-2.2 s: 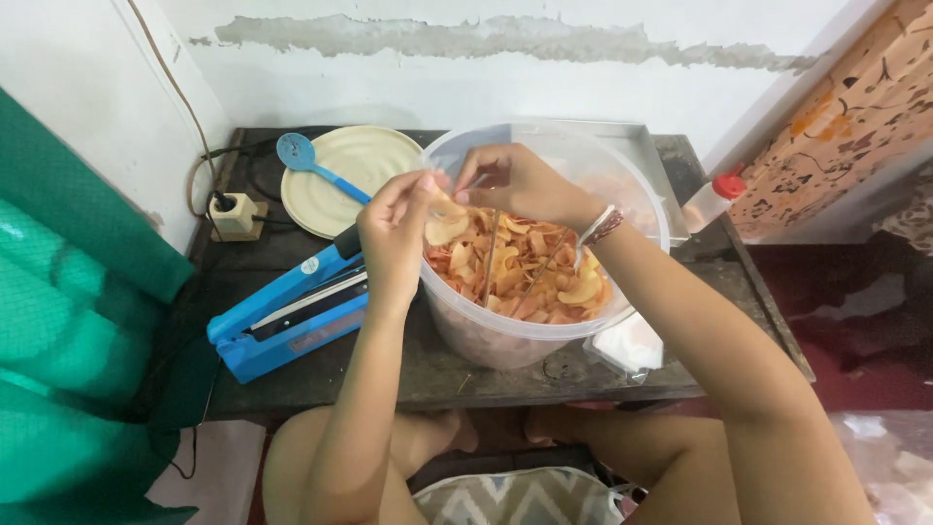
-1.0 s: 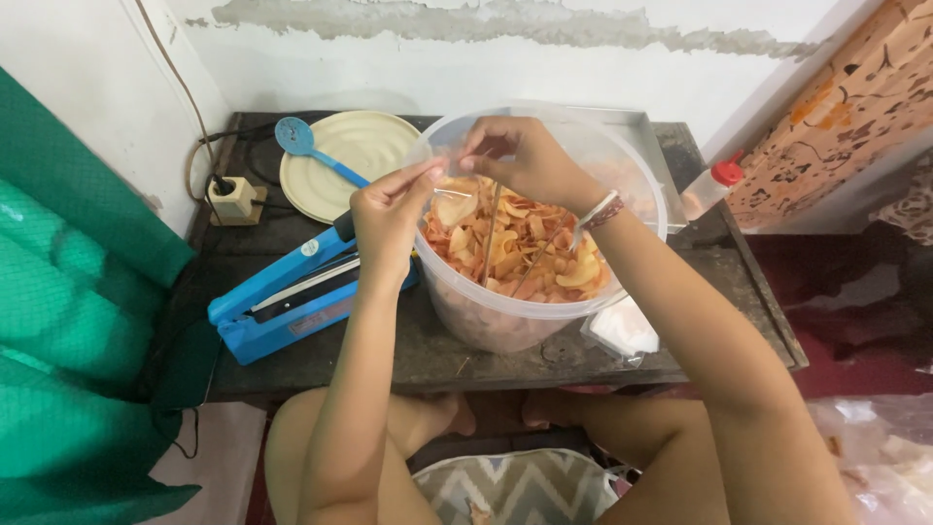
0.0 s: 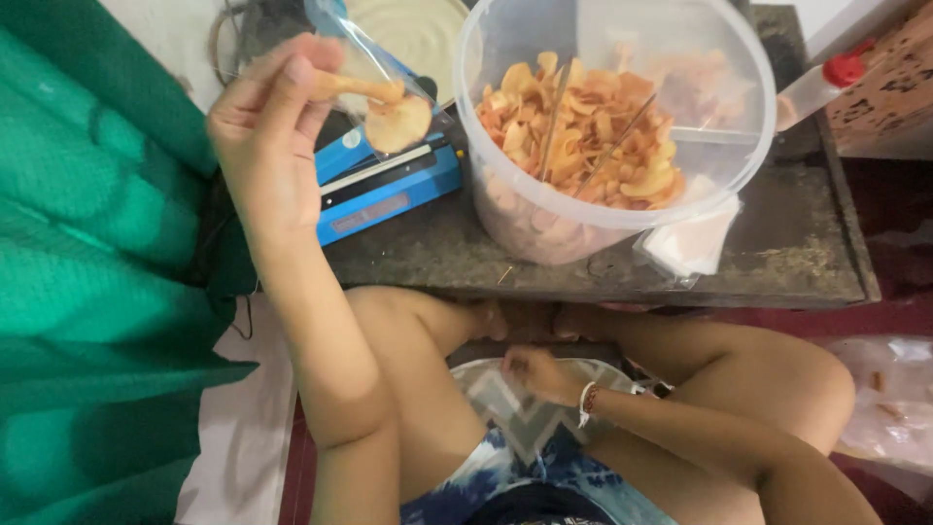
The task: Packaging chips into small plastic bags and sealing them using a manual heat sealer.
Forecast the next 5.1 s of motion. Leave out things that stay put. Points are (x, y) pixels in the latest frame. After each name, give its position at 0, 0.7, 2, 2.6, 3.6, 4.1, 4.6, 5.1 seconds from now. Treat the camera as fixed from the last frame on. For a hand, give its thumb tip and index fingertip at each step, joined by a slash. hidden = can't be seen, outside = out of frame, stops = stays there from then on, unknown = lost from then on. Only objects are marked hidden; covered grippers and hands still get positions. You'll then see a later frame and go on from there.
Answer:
small clear bag with chips: (376, 96) (386, 235) (374, 209) (373, 206) (377, 205) (382, 211) (375, 202) (383, 193)
blue heat sealer: (382, 178) (382, 178) (382, 178) (314, 175) (313, 172) (311, 178) (307, 169) (309, 166)
left hand: (300, 76)/(299, 47) (375, 211)/(376, 201) (362, 188)/(354, 196) (312, 121)/(311, 129) (333, 128)/(332, 147) (337, 135)/(326, 144) (318, 122)/(324, 145) (315, 120)/(328, 148)
right hand: (515, 374)/(507, 372) (421, 220)/(417, 209) (373, 207)/(364, 174) (379, 207)/(372, 170) (381, 200)/(383, 168) (366, 122)/(359, 102) (382, 202)/(382, 179) (385, 232)/(386, 190)

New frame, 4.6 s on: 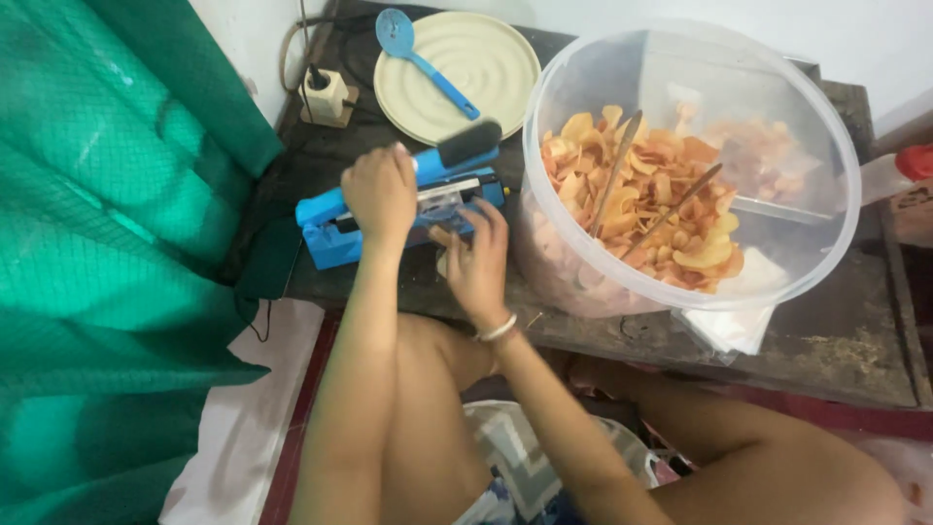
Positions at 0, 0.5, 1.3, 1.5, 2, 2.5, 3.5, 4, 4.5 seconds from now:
small clear bag with chips: (448, 233) (452, 220) (450, 212) (449, 210) (447, 215) (447, 231) stops
left hand: (402, 145)/(403, 166) (401, 143)/(406, 170) (408, 148)/(409, 174) (409, 149)/(410, 172) (414, 151)/(411, 169) (407, 145)/(407, 171) (419, 155)/(411, 170) (423, 157)/(409, 159) (417, 151)/(408, 157)
right hand: (454, 233)/(459, 211) (446, 259)/(455, 218) (437, 244)/(451, 202) (434, 243)/(450, 201) (437, 237)/(453, 197) (458, 227)/(465, 203) (443, 250)/(456, 208) (454, 243)/(467, 199) (451, 157)/(448, 143)

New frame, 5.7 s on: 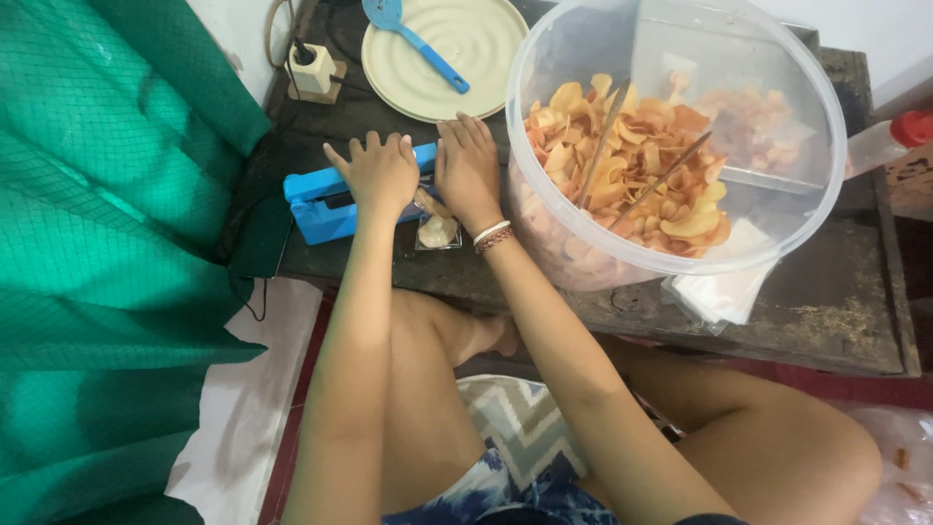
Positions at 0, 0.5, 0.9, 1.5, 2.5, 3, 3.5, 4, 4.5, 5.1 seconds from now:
small clear bag with chips: (436, 217) (436, 217) (436, 217) (433, 215) (436, 211) (465, 245) (510, 266) stops
left hand: (403, 135)/(394, 143) (404, 134)/(396, 143) (405, 132)/(396, 139) (380, 125)/(384, 125) (389, 128)/(385, 127) (413, 158)/(422, 150) (529, 234)/(527, 210) (522, 231)/(527, 234) (498, 240)/(504, 227) (508, 249)/(513, 225)
right hand: (440, 142)/(438, 124) (440, 141)/(437, 122) (437, 151)/(433, 123) (441, 220)/(451, 201) (433, 220)/(442, 190) (472, 267)/(480, 241) (508, 281)/(522, 255) (506, 282)/(519, 255) (508, 282)/(521, 257) (506, 289)/(516, 262)

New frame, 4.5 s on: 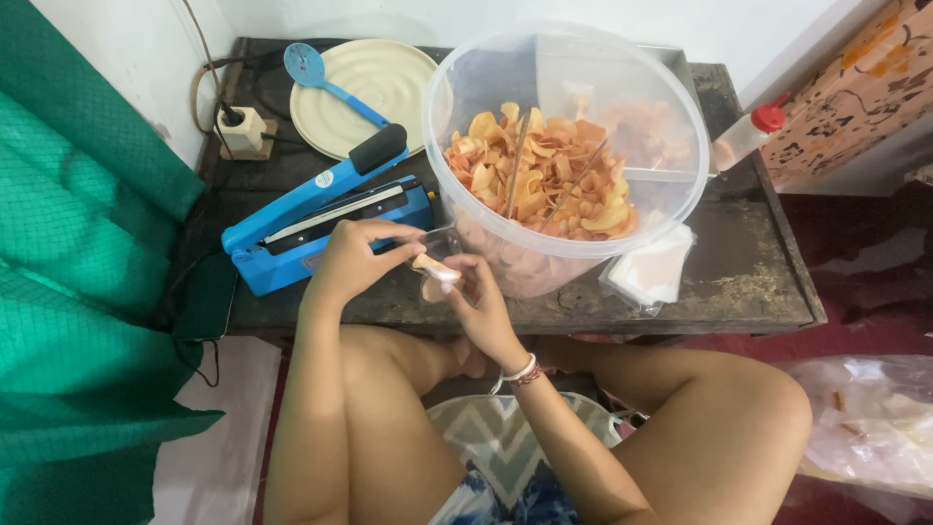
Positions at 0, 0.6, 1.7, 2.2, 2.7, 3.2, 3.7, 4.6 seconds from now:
small clear bag with chips: (436, 267) (432, 272) (373, 253) (370, 246) (369, 247) (369, 246) (369, 244) (377, 274)
left hand: (421, 247)/(424, 235) (431, 253)/(432, 231) (328, 192)/(319, 168) (330, 202)/(336, 174) (339, 190)/(339, 194) (341, 178)/(333, 196) (340, 177)/(330, 193) (334, 187)/(339, 190)
right hand: (441, 287)/(449, 263) (441, 294)/(445, 268) (378, 261)/(385, 242) (374, 249)/(384, 232) (373, 248)/(381, 230) (375, 247)/(381, 228) (376, 249)/(381, 229) (386, 285)/(389, 253)

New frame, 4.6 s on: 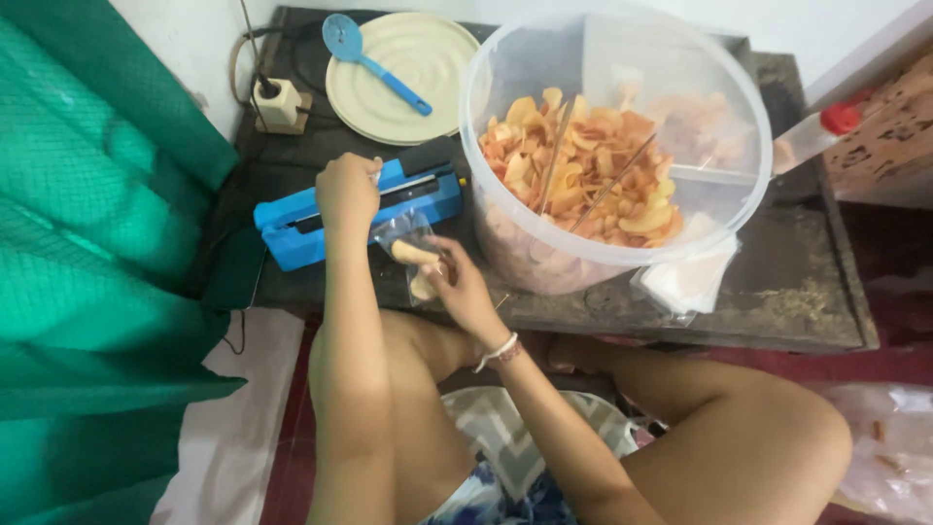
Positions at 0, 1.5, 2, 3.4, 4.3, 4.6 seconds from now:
small clear bag with chips: (413, 255) outside (850, 117) stops
blue heat sealer: (359, 209) (383, 198) (385, 200) (392, 200) (394, 205) (403, 206)
left hand: (374, 162)/(379, 166) (395, 161)/(388, 130) (404, 165)/(398, 131) (455, 152)/(464, 135) (455, 148)/(469, 138) (450, 147)/(472, 133)
right hand: (421, 267)/(426, 235) (878, 120)/(896, 95) (769, 217)/(769, 201) (695, 283)/(701, 251) (698, 270)/(699, 252) (707, 252)/(705, 242)

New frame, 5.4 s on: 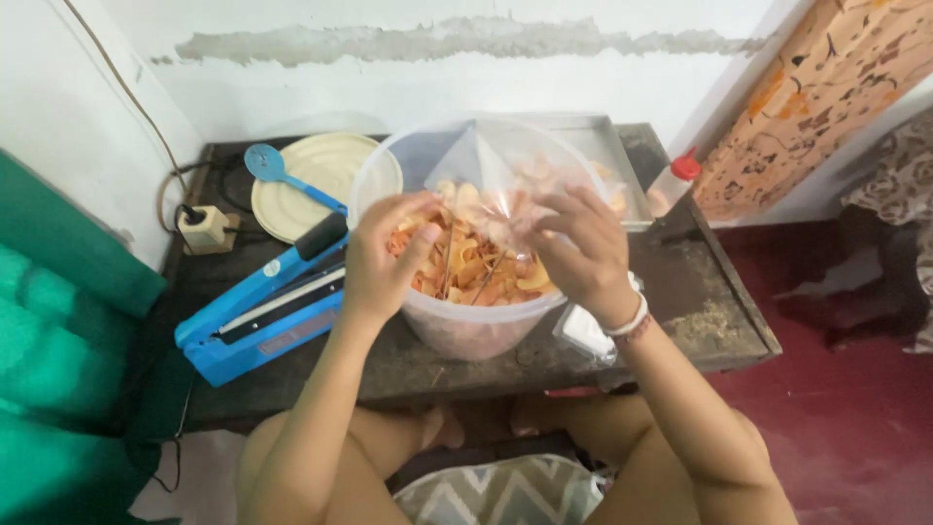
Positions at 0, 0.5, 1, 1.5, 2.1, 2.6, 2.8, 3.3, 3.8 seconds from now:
empty small clear plastic bag: (493, 182) (501, 229) (494, 211) (493, 244) (526, 212) (497, 225) (491, 227) (495, 236) (512, 242)
left hand: (439, 228)/(438, 201) (464, 228)/(468, 198) (463, 221)/(463, 219) (479, 243)/(485, 244) (476, 237)/(479, 229) (471, 237)/(474, 237) (476, 240)/(483, 233) (465, 250)/(475, 204) (488, 260)/(487, 229)
right hand: (533, 225)/(536, 236) (506, 250)/(504, 255) (504, 240)/(500, 213) (510, 244)/(511, 247) (592, 209)/(589, 197) (511, 250)/(532, 206) (507, 255)/(515, 216) (517, 243)/(518, 235) (518, 239)/(534, 241)

